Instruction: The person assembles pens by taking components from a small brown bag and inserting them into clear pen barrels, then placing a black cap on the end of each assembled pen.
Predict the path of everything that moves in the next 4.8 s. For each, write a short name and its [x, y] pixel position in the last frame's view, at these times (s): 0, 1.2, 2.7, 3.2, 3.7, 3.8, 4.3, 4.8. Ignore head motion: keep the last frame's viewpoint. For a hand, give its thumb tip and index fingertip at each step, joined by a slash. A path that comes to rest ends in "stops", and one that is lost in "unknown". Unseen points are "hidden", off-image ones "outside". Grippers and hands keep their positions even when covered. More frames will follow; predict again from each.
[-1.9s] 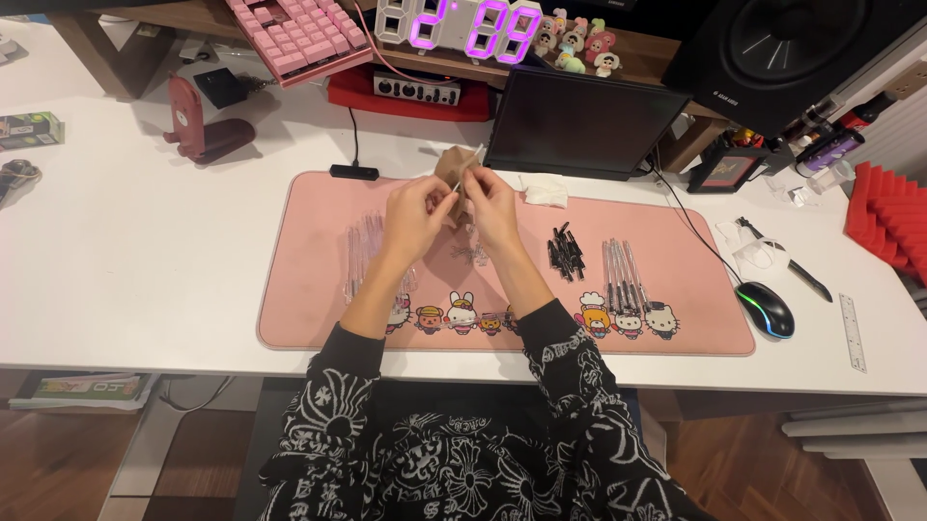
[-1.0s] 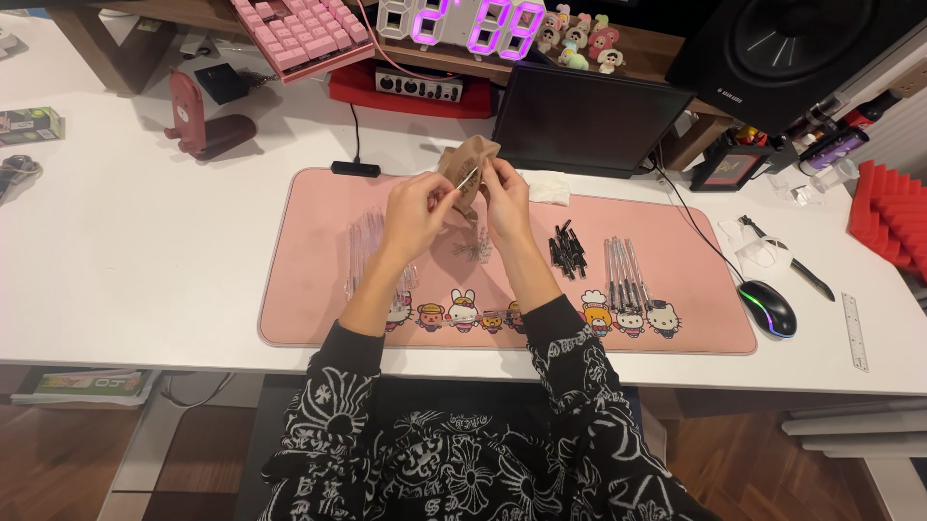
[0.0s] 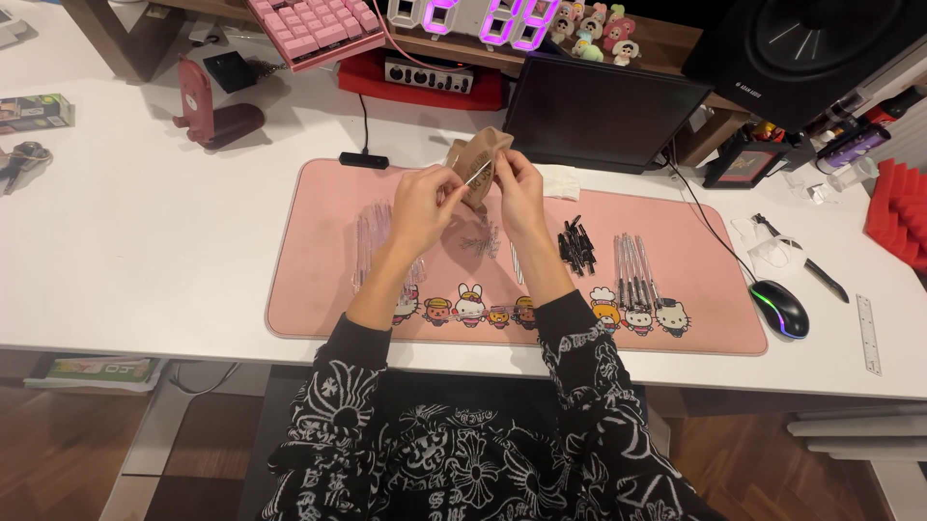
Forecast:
white pen refill: [477, 175] [459, 162] [458, 183] [464, 179] [441, 170] [438, 162] [441, 166] [458, 186]
left hand: [466, 187]/[464, 191] [445, 162]/[444, 160] [466, 180]/[466, 190] [462, 184]/[465, 187] [452, 167]/[453, 161] [451, 162]/[452, 157] [439, 153]/[444, 155] [464, 184]/[466, 184]
right hand: [494, 153]/[487, 151] [487, 157]/[484, 157] [469, 171]/[463, 169] [483, 158]/[477, 157] [482, 160]/[478, 160] [481, 163]/[475, 161] [478, 161]/[475, 163] [474, 167]/[469, 168]

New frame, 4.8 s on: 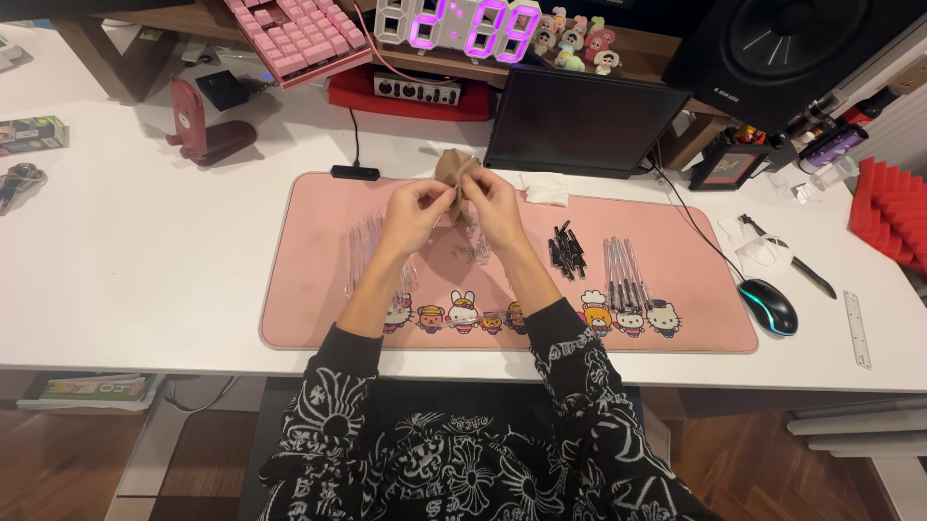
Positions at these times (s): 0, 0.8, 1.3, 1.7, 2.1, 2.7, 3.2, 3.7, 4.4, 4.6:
small brown cloth bag: [456, 175] [450, 179] [448, 151] [444, 172] stops
white pen refill: [448, 195] [430, 168] [431, 171] [457, 179] [490, 196] [524, 190] [522, 191] [526, 193] [533, 184] [533, 186]
clear pen barrel: [484, 316] [484, 316] [484, 316] [484, 316] [484, 316] [484, 316] [484, 316] [484, 310] [483, 228] [483, 229]
left hand: [453, 193]/[455, 192] [431, 171]/[436, 171] [430, 174]/[436, 176] [454, 195]/[456, 192] [482, 210]/[484, 208] [482, 312]/[482, 293] [484, 317]/[477, 302] [488, 312]/[486, 305] [472, 246]/[473, 240] [471, 250]/[473, 243]
right hand: [462, 176]/[457, 177] [460, 163]/[455, 165] [464, 125]/[465, 134] [476, 161]/[467, 151] [507, 176]/[498, 168] [539, 175]/[530, 172] [537, 175]/[531, 169] [536, 177]/[540, 159] [556, 172]/[568, 158] [556, 172]/[567, 159]

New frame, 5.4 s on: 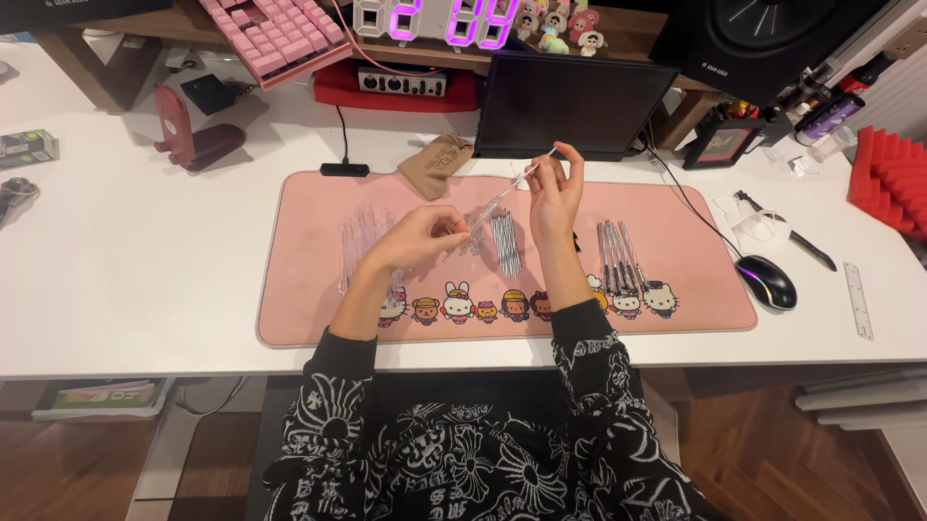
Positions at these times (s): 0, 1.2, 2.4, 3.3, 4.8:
white pen refill: [523, 177] [479, 200] [474, 202] [474, 204] [469, 251]
clear pen barrel: [481, 213] [475, 205] [470, 207] [470, 210] [469, 254]
right hand: [546, 159]/[559, 145] [501, 173]/[500, 166] [494, 177]/[491, 170] [490, 182]/[488, 173] [473, 213]/[473, 199]

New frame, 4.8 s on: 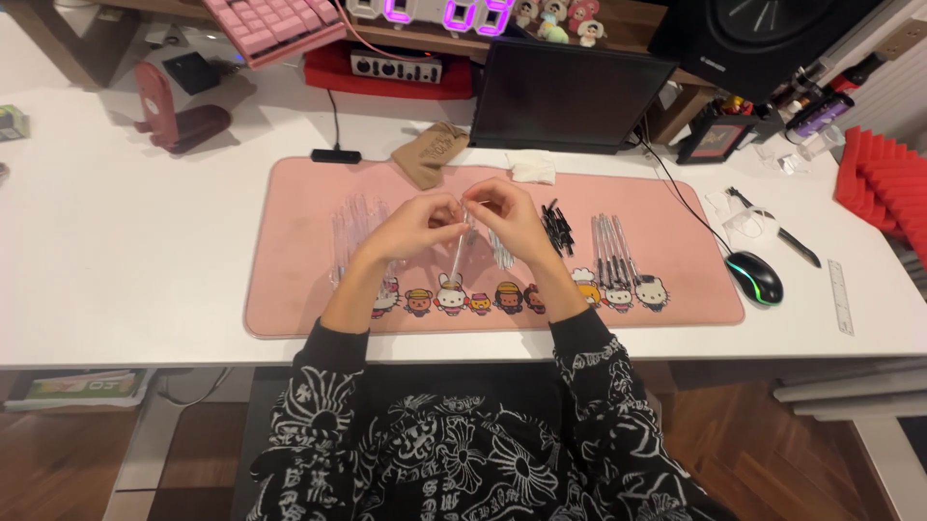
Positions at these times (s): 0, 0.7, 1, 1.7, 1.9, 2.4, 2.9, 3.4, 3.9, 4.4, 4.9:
white pen refill: [461, 243] [469, 292] [468, 292] [450, 297] stops
clear pen barrel: [461, 246] [469, 292] [468, 292] [447, 299] stops
black pen cap: hidden hidden [543, 205] [531, 174] [474, 176] [374, 146] [375, 150] [397, 143] [420, 157] [422, 159] [427, 170]
left hand: [463, 230]/[465, 223] [476, 304]/[462, 296] [474, 303]/[463, 293] [486, 232]/[474, 228] [468, 186]/[465, 161] [371, 139]/[367, 141] [373, 142]/[374, 131] [401, 150]/[395, 145] [416, 159]/[417, 153] [421, 161]/[418, 156] [429, 172]/[429, 160]
right hand: [466, 205]/[465, 190] [560, 203]/[550, 200] [545, 201]/[546, 200] [536, 187]/[535, 178] [484, 186]/[480, 177] [446, 147]/[457, 144] [450, 144]/[470, 124] [445, 135]/[449, 134] [439, 158]/[463, 134] [434, 163]/[433, 153] [430, 157]/[427, 152]

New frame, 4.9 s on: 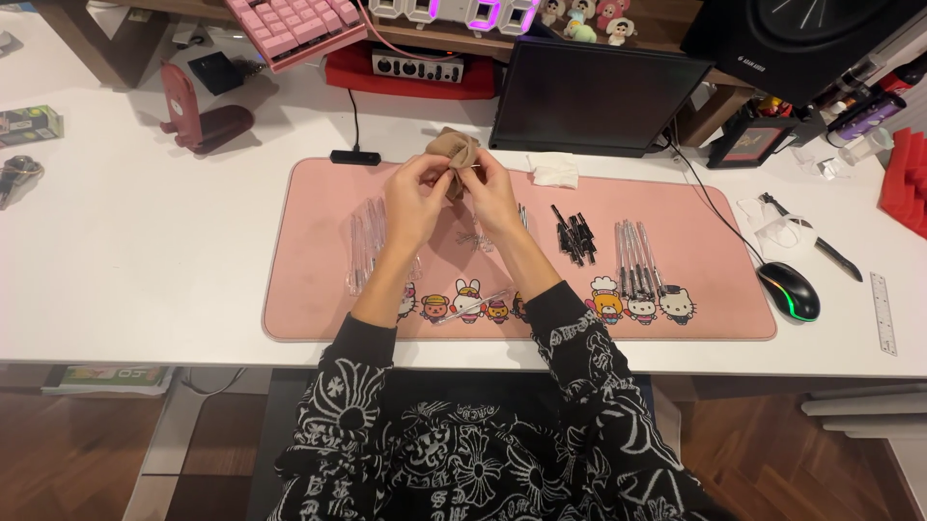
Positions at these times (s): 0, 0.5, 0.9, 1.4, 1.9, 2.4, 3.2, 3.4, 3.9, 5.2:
black pen cap: [450, 172] [444, 175] [447, 175] [448, 174] [450, 170] [446, 168] [435, 165] stops
left hand: [452, 174]/[453, 162] [435, 161]/[445, 195] [441, 165]/[445, 192] [441, 163]/[447, 184] [445, 165]/[446, 177] [446, 163]/[444, 169] [444, 158]/[445, 173] [443, 157]/[444, 164] [445, 157]/[444, 151] [440, 160]/[441, 164]

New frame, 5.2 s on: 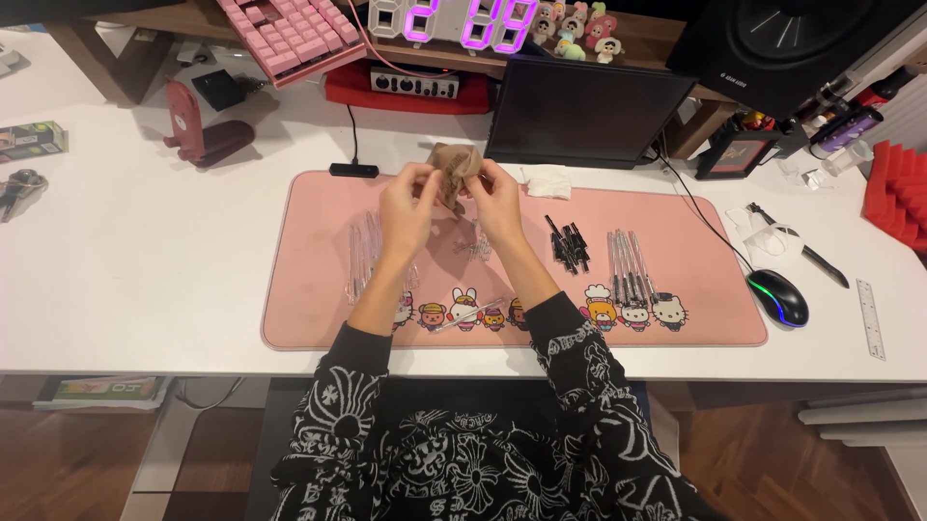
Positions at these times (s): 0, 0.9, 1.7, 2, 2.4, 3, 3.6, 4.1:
black pen cap: [430, 177] [456, 182] [457, 186] [459, 186] [453, 180] stops
left hand: [438, 173]/[439, 176] [454, 182]/[453, 196] [457, 182]/[455, 198] [458, 183]/[455, 199] [451, 176]/[452, 195] [446, 176]/[448, 194] stops

